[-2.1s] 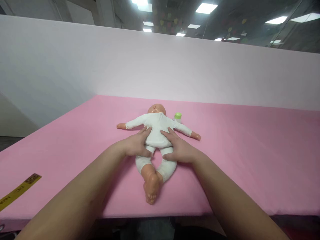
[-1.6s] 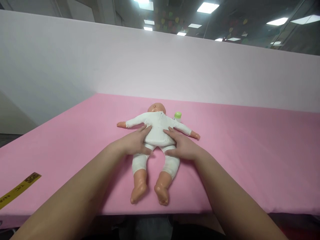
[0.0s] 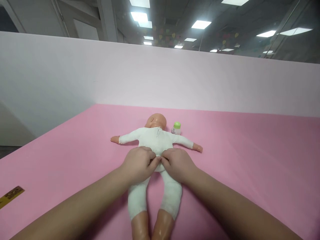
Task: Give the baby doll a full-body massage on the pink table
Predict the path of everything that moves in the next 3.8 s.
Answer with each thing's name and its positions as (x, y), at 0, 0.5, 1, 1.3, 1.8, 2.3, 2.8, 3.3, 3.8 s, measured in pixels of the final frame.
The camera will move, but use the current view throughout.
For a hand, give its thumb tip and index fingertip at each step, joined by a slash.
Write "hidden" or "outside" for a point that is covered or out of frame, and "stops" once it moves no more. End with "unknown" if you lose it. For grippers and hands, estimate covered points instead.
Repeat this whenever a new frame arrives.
baby doll with white cloth body: (157, 157) (156, 157) (157, 159) (157, 161) (157, 160) (156, 168) stops
left hand: (159, 157)/(151, 167) (155, 158)/(156, 161) (153, 155)/(159, 150) (153, 156)/(157, 156) (154, 152)/(158, 144) (156, 149)/(145, 160) (155, 152)/(158, 149) (154, 153)/(156, 140) (154, 154)/(156, 142)
right hand: (163, 157)/(166, 165) (164, 154)/(162, 159) (165, 155)/(160, 150) (166, 154)/(159, 154) (166, 153)/(162, 145) (169, 154)/(160, 154) (167, 153)/(160, 149) (166, 151)/(162, 141) (166, 152)/(159, 144)

